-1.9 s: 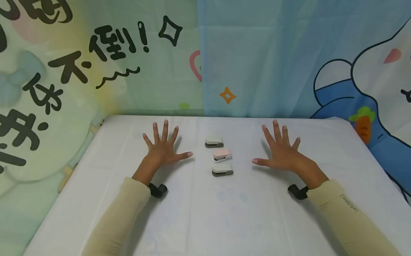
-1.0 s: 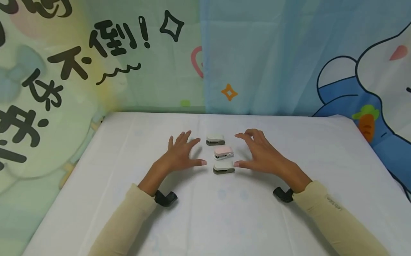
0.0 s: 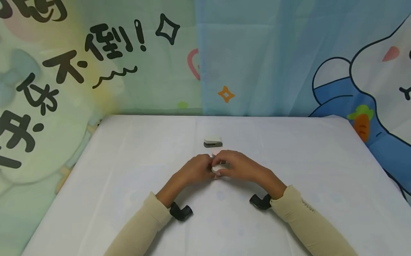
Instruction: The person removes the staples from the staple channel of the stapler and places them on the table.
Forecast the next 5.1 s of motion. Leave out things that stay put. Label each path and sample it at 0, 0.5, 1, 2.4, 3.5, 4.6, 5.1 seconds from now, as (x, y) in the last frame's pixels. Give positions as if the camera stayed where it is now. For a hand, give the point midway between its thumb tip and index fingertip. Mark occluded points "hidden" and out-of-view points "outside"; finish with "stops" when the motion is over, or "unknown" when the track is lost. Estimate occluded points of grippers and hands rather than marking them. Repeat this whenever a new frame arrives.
white and gray mini stapler: (220, 169) (222, 170) (226, 173) (218, 174) (220, 175) (227, 174) (227, 174)
right hand: (222, 170) (225, 171) (246, 168) (229, 173) (231, 171) (243, 131) (236, 131)

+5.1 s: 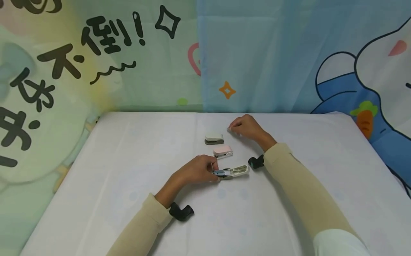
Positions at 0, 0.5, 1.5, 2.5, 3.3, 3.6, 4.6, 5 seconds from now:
white and gray mini stapler: (229, 172) (228, 171) (235, 171) (252, 135) (272, 132) stops
left hand: (225, 175) (225, 175) (227, 175) (247, 138) (264, 137) (265, 137) (257, 132) (235, 146)
right hand: (238, 128) (240, 131) (246, 157) (259, 133) (281, 130) (283, 130) (257, 129) (233, 144)

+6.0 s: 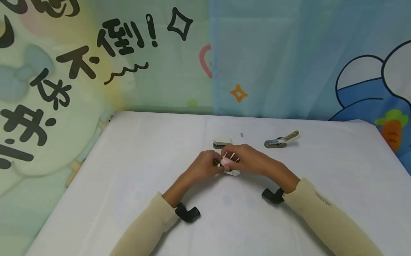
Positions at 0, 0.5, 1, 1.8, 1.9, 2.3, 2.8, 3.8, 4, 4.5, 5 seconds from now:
pink mini stapler: (228, 164) (226, 171) (231, 173) (233, 173) (233, 173) (223, 173) (223, 174) (222, 174) (221, 174) (221, 173) (228, 174)
left hand: (232, 166) (231, 172) (231, 175) stops
right hand: (229, 161) (230, 170) (246, 168) (252, 170) (247, 168) (235, 176) (235, 174) (233, 174) (232, 175) (233, 173) (235, 167)

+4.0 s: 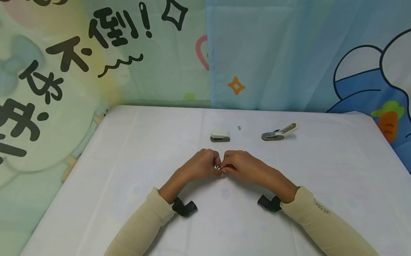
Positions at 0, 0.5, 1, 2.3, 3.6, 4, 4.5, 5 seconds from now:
pink mini stapler: (218, 168) (219, 167) (225, 168) (234, 166) (235, 165) (241, 159) (257, 153) (277, 154)
left hand: (229, 169) (229, 169) (229, 169) (230, 168) (230, 168) (238, 162) (251, 157) (270, 156)
right hand: (230, 168) (230, 167) (233, 160) (248, 137) (252, 162) (261, 155) (275, 149) (295, 148)

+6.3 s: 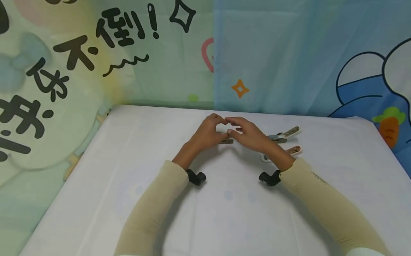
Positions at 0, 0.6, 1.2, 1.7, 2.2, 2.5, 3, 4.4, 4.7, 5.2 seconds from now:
white and gray mini stapler: (225, 138) (221, 137) (224, 152) (227, 160) (234, 162) (234, 162) (228, 163) (223, 164) (224, 164) (236, 164)
small strip of staples: hidden hidden hidden hidden hidden hidden hidden (223, 164) (224, 163) (236, 149)
left hand: (236, 130) (227, 140) (230, 156) (230, 165) stops
right hand: (234, 125) (228, 137) (229, 152) (233, 160) (252, 162) (253, 163) (237, 160) (234, 166) (235, 164) (246, 150)

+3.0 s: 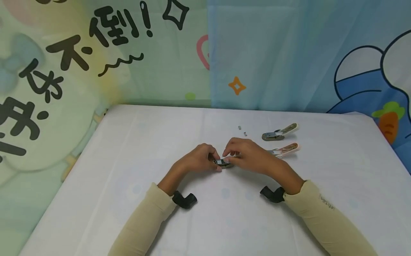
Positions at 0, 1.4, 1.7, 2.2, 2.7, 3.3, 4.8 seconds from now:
white and gray mini stapler: (225, 161) (220, 162) (221, 162) (233, 162) (232, 165) (233, 165) (269, 167)
small strip of staples: hidden (220, 162) (220, 162) (232, 147) (240, 143) (244, 144) (244, 144)
left hand: (228, 165) (228, 166) (228, 166) (229, 166) (227, 167) (227, 167) (260, 170)
right hand: (233, 158) (231, 164) (232, 163) (242, 148) (248, 143) (254, 144) (282, 164)

